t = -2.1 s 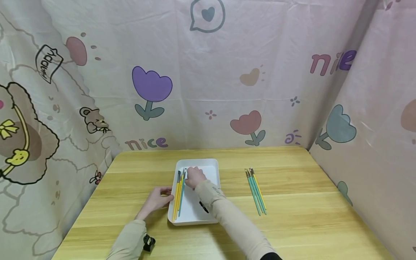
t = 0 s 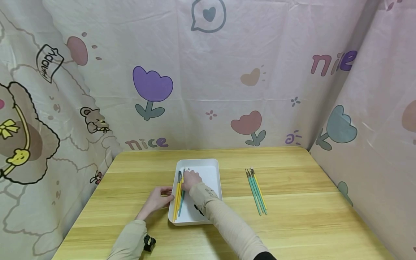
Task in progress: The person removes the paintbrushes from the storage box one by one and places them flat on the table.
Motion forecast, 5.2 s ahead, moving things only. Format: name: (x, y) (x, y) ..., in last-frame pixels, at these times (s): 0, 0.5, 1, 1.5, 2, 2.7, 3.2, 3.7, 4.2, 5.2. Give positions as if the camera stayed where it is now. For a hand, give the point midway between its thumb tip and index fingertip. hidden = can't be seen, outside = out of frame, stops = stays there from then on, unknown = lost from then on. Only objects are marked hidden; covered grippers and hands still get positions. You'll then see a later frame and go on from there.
green paintbrush: (183, 192) (188, 192) (189, 191) (190, 190) (190, 187) (191, 183) (195, 182) (205, 181) (216, 179) (242, 184)
right hand: (179, 185) (180, 186) (179, 185) (180, 184) (181, 183) (183, 181) (188, 178) (197, 176) (210, 173) (237, 178)

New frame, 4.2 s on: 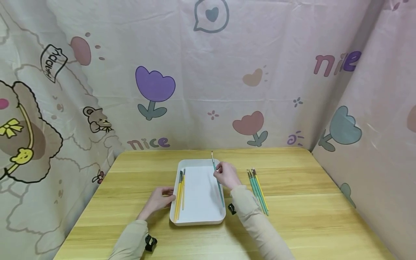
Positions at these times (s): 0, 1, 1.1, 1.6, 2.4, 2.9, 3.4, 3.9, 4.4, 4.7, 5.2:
green paintbrush: (218, 180) (243, 185) (245, 186) (250, 187) (251, 188) stops
right hand: (211, 174) (239, 179) (240, 179) (245, 181) (246, 183) (247, 184) (247, 185) (247, 187) (249, 189) stops

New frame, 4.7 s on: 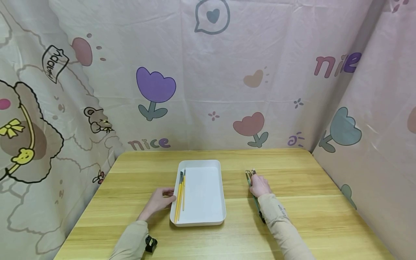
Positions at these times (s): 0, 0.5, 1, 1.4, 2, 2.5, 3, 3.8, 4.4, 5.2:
right hand: (250, 189) (250, 190) (249, 189) (245, 185) (233, 181) (221, 180) (210, 180) (197, 178) (189, 179) (182, 182)

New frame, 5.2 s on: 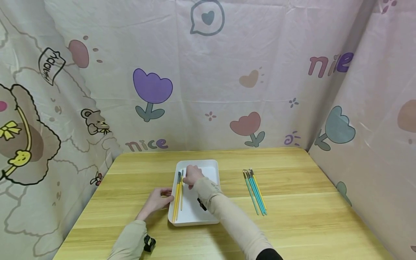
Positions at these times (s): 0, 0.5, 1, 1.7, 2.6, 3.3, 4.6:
thin yellow paintbrush: (182, 190) (182, 190) (182, 190) (182, 190) (186, 189) (187, 187) (192, 173)
right hand: (180, 182) (180, 185) (180, 186) (179, 186) (178, 185) (179, 185) (185, 173)

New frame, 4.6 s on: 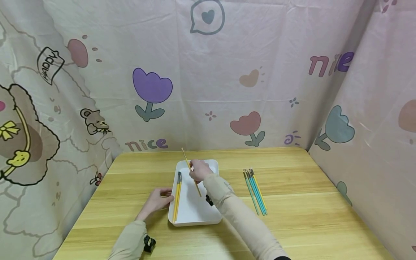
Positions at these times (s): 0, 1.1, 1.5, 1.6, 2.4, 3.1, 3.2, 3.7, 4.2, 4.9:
thin yellow paintbrush: (192, 173) (208, 172) (219, 171) (222, 171) (240, 170) (245, 177) (245, 179) (247, 187) stops
right hand: (185, 173) (203, 171) (213, 170) (217, 169) (235, 169) (242, 178) (242, 179) (244, 186) (244, 190) (245, 193)

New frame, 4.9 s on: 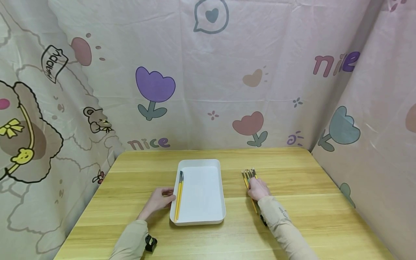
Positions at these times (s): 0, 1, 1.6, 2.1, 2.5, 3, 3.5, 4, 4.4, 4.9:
right hand: (247, 193) (248, 193) (250, 192) (249, 192) (246, 191) (239, 185) (226, 181) (211, 181) (202, 179) (192, 181)

